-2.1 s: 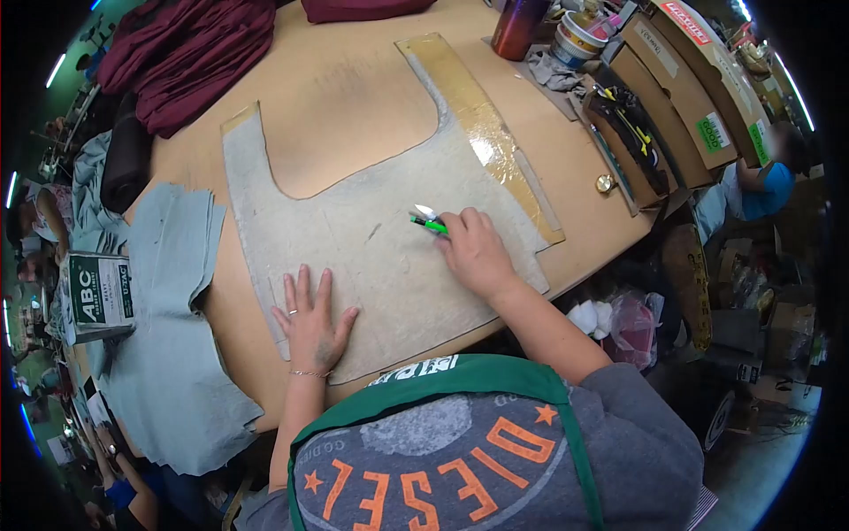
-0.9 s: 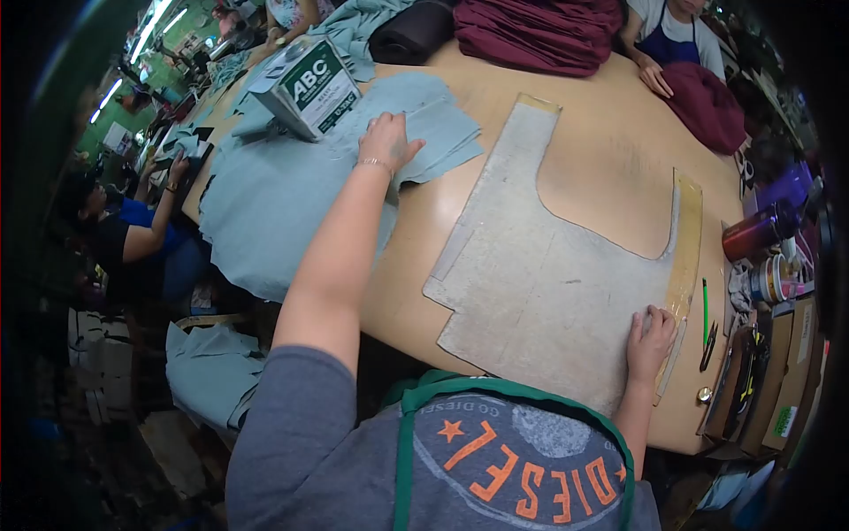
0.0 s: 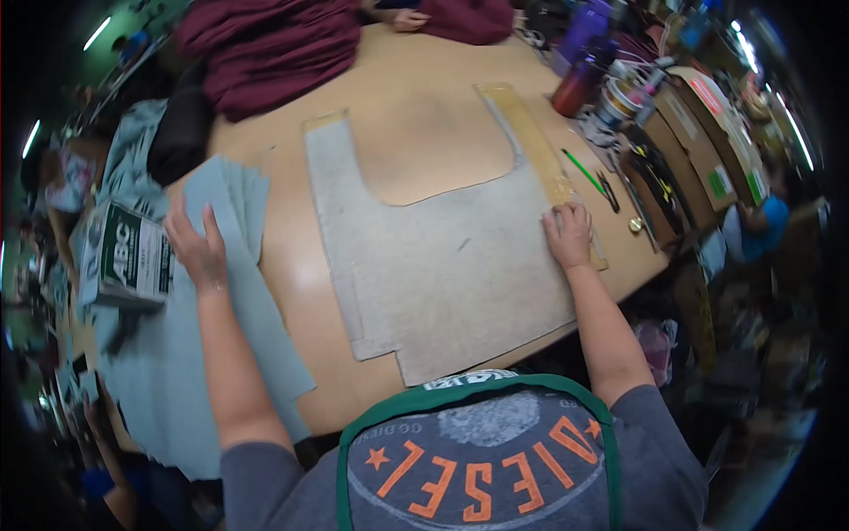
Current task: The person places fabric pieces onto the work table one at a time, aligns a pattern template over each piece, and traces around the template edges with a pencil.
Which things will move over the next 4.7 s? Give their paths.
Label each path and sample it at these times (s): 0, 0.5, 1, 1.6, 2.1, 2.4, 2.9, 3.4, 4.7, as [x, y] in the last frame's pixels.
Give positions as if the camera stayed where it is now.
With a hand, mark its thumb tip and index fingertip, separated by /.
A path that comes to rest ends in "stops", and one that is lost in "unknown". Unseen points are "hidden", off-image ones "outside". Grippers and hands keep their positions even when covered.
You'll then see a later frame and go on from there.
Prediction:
green pencil: [582, 171] [582, 171] [598, 157] [586, 133] [575, 174] [584, 214] [583, 234] stops
light blue fabric piece: [199, 339] [202, 351] [202, 351] [202, 351] [202, 351] [202, 351] [193, 380] [194, 372] [438, 276]
left hand: [206, 206]/[182, 195] [400, 311]/[368, 290] [391, 316]/[376, 299] [416, 317]/[410, 302] [663, 395]/[674, 387] outside [278, 289]/[253, 290] [253, 275]/[240, 271] [511, 277]/[486, 217]
right hand: [550, 221]/[559, 212] [584, 185]/[586, 174] [603, 172]/[601, 166] [595, 145]/[591, 147] [576, 191]/[581, 179] [582, 230]/[591, 222] [579, 247]/[591, 240] [581, 247]/[591, 241] [567, 236]/[566, 241]

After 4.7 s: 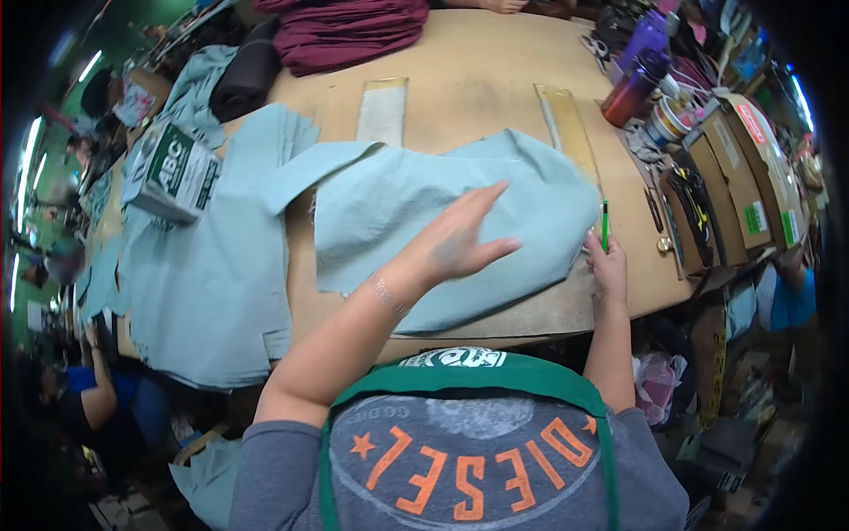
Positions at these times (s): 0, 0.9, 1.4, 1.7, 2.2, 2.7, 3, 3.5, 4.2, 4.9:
gray pattern template with yellow tape: [511, 316] [511, 316] [511, 316] [511, 316] [511, 316] [511, 316] [511, 316] [634, 193] [670, 110] [643, 87]
green pencil: [605, 228] [603, 249] [684, 229] [633, 34] [607, 190] [602, 247] [619, 216] [644, 190] [730, 174] [739, 187]
light blue fabric piece: [444, 232] [456, 244] [469, 269] [430, 38] [441, 179] [447, 233] [464, 229] [473, 236] [463, 236] [461, 246]
left hand: [512, 245]/[498, 184] [335, 276]/[330, 275] [307, 253]/[336, 240] [250, 42]/[266, 35] [315, 227]/[326, 218] [339, 306]/[331, 299] [385, 276]/[357, 243] [442, 277]/[414, 233] [482, 266]/[464, 213] [545, 115]/[521, 92]
right hand: [587, 233]/[587, 239] [582, 271]/[582, 249] [644, 232]/[636, 202] [605, 33]/[594, 30] [583, 199]/[584, 185] [585, 263]/[595, 259] [608, 225]/[618, 230] [624, 205]/[620, 189] [707, 159]/[711, 157] [716, 167]/[722, 164]

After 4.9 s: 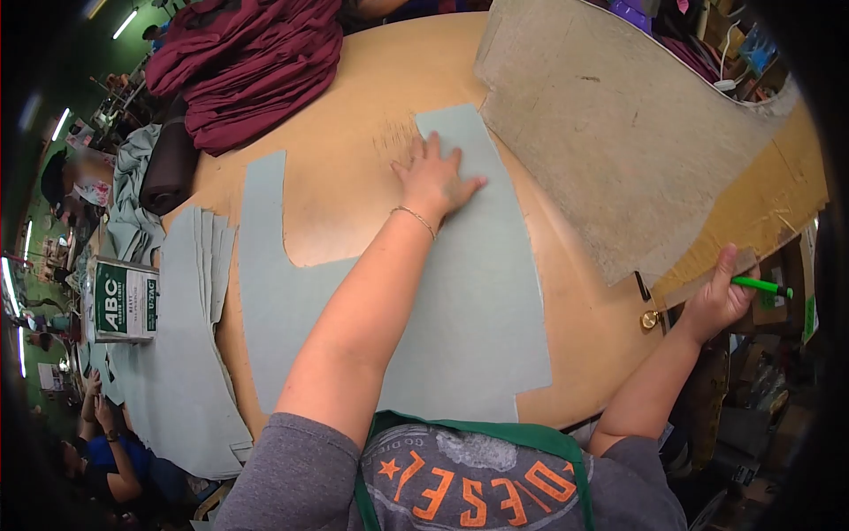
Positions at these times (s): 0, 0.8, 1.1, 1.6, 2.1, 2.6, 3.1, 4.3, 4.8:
gray pattern template with yellow tape: [624, 153] [691, 310] [700, 378] [646, 409] [344, 419] [364, 373] [389, 360] [350, 372] [348, 376]
green pencil: [759, 285] hidden hidden hidden [575, 316] [545, 287] [552, 273] stops
light blue fabric piece: [411, 325] [370, 243] stops
left hand: [483, 173]/[451, 141] [472, 384]/[465, 331] [425, 398]/[400, 347] [320, 389]/[275, 348] [238, 360]/[236, 334] [268, 344]/[254, 322] [286, 364]/[250, 331] [267, 335]/[251, 322] [272, 328]/[249, 310]

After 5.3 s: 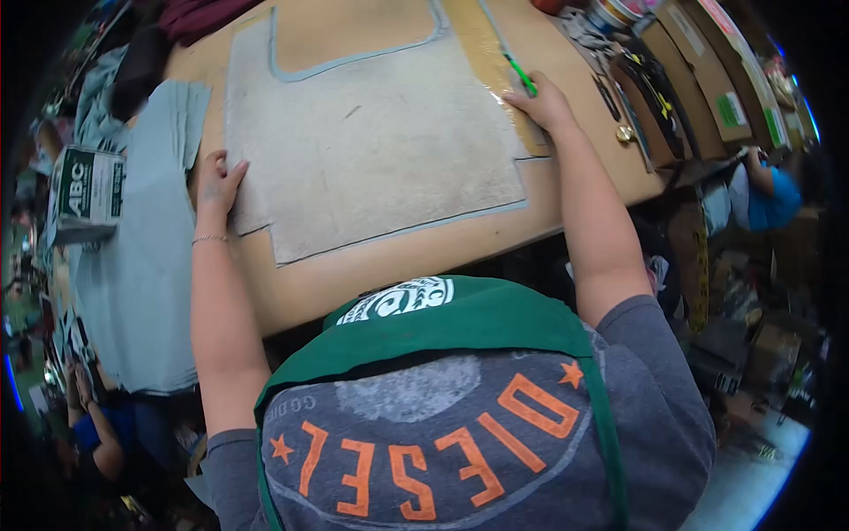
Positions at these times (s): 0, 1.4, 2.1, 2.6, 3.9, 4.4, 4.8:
green pencil: [523, 77] [521, 75] [523, 76] [540, 105] [544, 108] [596, 137] [572, 161]
left hand: [246, 163]/[224, 153] [245, 161]/[224, 152] [245, 168]/[224, 158] [265, 209]/[242, 187] [227, 219]/[229, 196] [255, 216]/[249, 194] [509, 201]/[512, 145]
right hand: [505, 100]/[527, 78] [507, 101]/[525, 80] [509, 100]/[525, 78] [520, 126]/[544, 119] [525, 130]/[542, 113] [595, 121]/[576, 126] [560, 151]/[561, 153]

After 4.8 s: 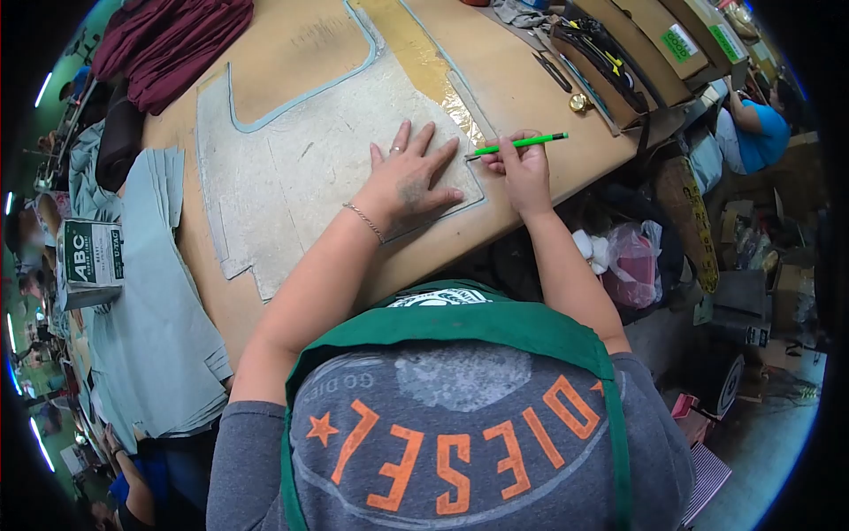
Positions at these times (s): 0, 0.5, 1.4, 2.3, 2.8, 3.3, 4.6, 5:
green pencil: [517, 143] [506, 146] [504, 147] [541, 146] [377, 236] [286, 275] stops
left hand: [461, 199]/[454, 144] [463, 199]/[458, 146] [464, 202]/[458, 146] [462, 191]/[455, 144] [239, 257]/[230, 237] [286, 258]/[263, 217] [266, 289]/[236, 243] [270, 293]/[236, 241]
right hand: [502, 137]/[506, 139] [479, 153]/[488, 148] [477, 158]/[484, 150] [504, 159]/[505, 154] [347, 257]/[353, 250] [266, 296]/[270, 286] [267, 301]/[275, 294] [261, 299]/[273, 292]

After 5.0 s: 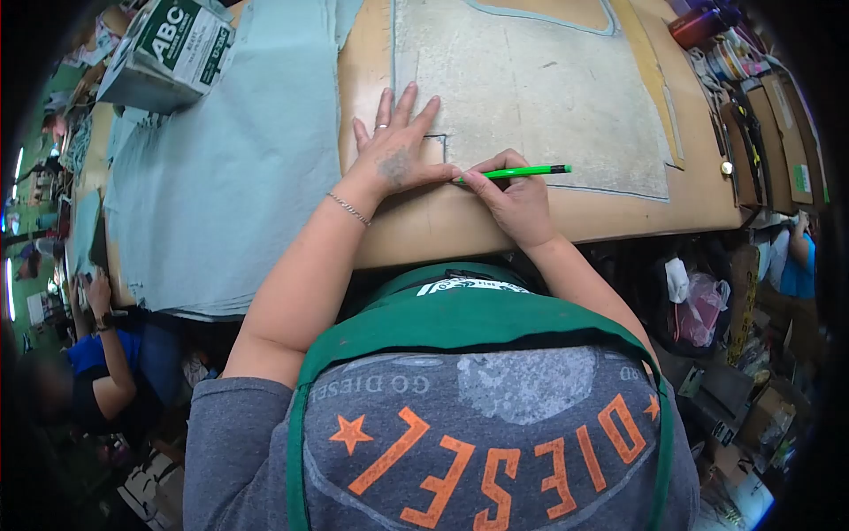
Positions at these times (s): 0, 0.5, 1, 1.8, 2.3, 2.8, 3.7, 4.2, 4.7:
green pencil: [515, 173] [726, 206] [490, 90] [471, 113] [450, 106] [522, 76] [462, 24] [385, 43] [380, 49]
left hand: [452, 177]/[434, 101] [452, 171]/[428, 98] [448, 119]/[409, 58] [446, 120]/[408, 59] [405, 120]/[393, 64] [400, 122]/[407, 77] [500, 109]/[481, 78] [502, 122]/[485, 74] [498, 115]/[489, 69]
right hand: [465, 177]/[480, 177] [712, 191]/[712, 193] [455, 111]/[465, 114] [438, 133]/[451, 135] [409, 124]/[420, 125] [489, 79]/[493, 86] [436, 40]/[448, 44] [376, 77]/[387, 71] [377, 84]/[387, 73]

